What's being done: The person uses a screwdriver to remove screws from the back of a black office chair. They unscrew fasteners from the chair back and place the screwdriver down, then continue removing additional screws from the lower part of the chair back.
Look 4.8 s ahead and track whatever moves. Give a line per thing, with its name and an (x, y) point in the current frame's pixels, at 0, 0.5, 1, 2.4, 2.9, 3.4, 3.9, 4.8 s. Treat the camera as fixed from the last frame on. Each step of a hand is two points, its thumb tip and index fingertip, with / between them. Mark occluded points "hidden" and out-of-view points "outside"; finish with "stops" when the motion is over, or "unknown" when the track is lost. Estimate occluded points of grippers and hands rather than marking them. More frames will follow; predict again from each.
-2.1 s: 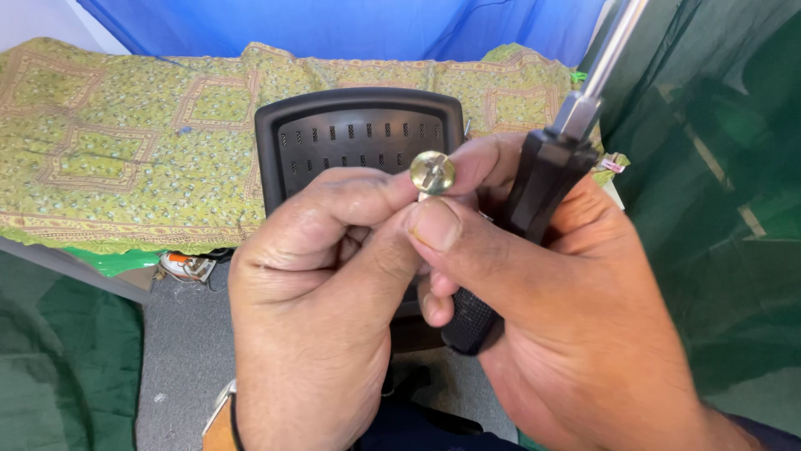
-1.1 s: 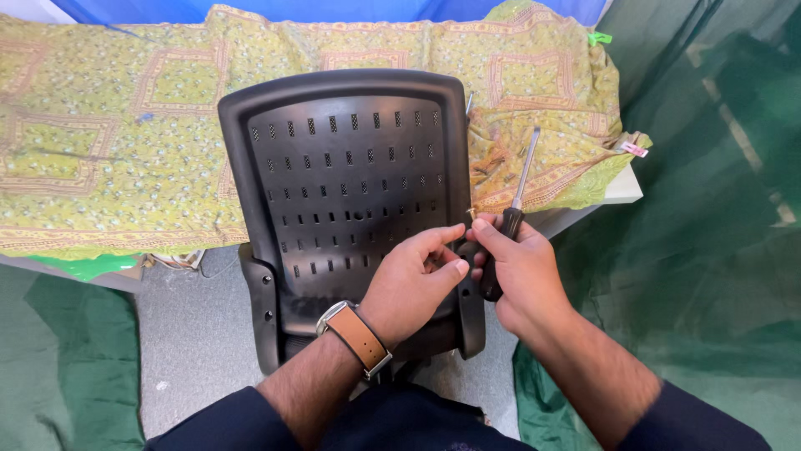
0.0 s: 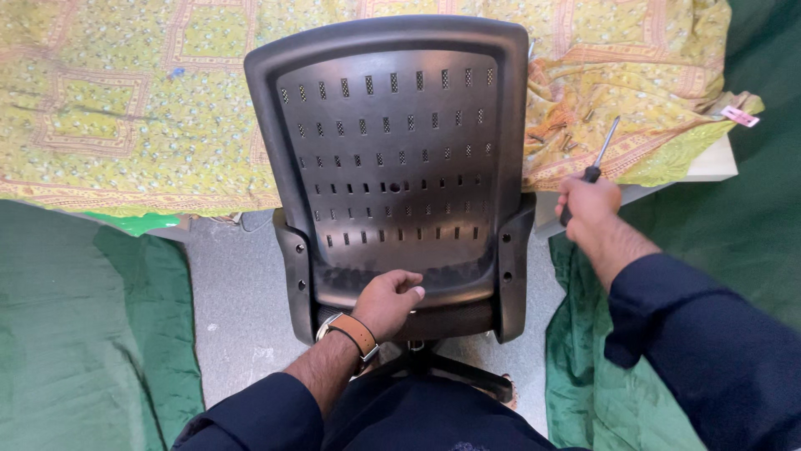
black-handled screwdriver: (592, 173) (494, 293) (423, 367) outside outside outside (293, 385) (328, 328)
left hand: (421, 290)/(419, 278) (412, 296)/(417, 290) (379, 327)/(386, 324) outside outside (253, 402)/(264, 395) (271, 335)/(279, 335) (338, 261)/(336, 268)
right hand: (562, 187)/(570, 180) (471, 305)/(475, 298) (407, 391)/(411, 378) outside outside outside (281, 424)/(297, 389) (338, 336)/(329, 348)

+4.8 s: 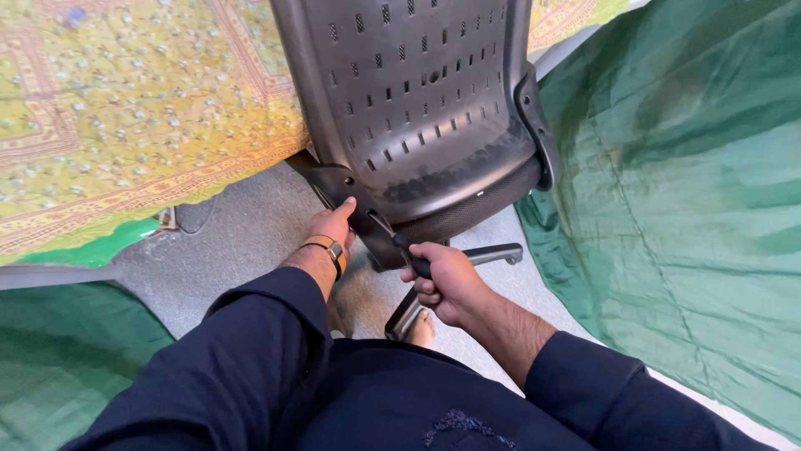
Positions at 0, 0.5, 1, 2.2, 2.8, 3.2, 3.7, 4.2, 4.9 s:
black-handled screwdriver: (403, 246) (399, 236) (395, 237) (385, 247) (390, 238) (392, 233) (384, 237) (393, 247) (393, 246)
right hand: (418, 247)/(414, 262) (419, 238)/(405, 247) (413, 242)/(398, 250) (397, 254)/(388, 260) (402, 242)/(396, 253) (407, 241)/(394, 247) (384, 249)/(385, 252) (411, 256)/(393, 261) (404, 253)/(395, 259)

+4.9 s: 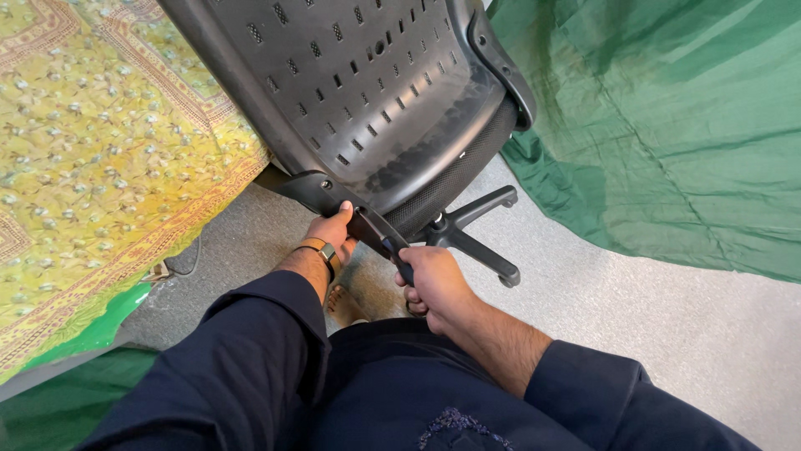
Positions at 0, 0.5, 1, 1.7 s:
black-handled screwdriver: (392, 248) (391, 235) (386, 236) (385, 223)
right hand: (406, 252)/(398, 260) (410, 237)/(401, 250) (398, 236)/(389, 250) (402, 247)/(400, 235)

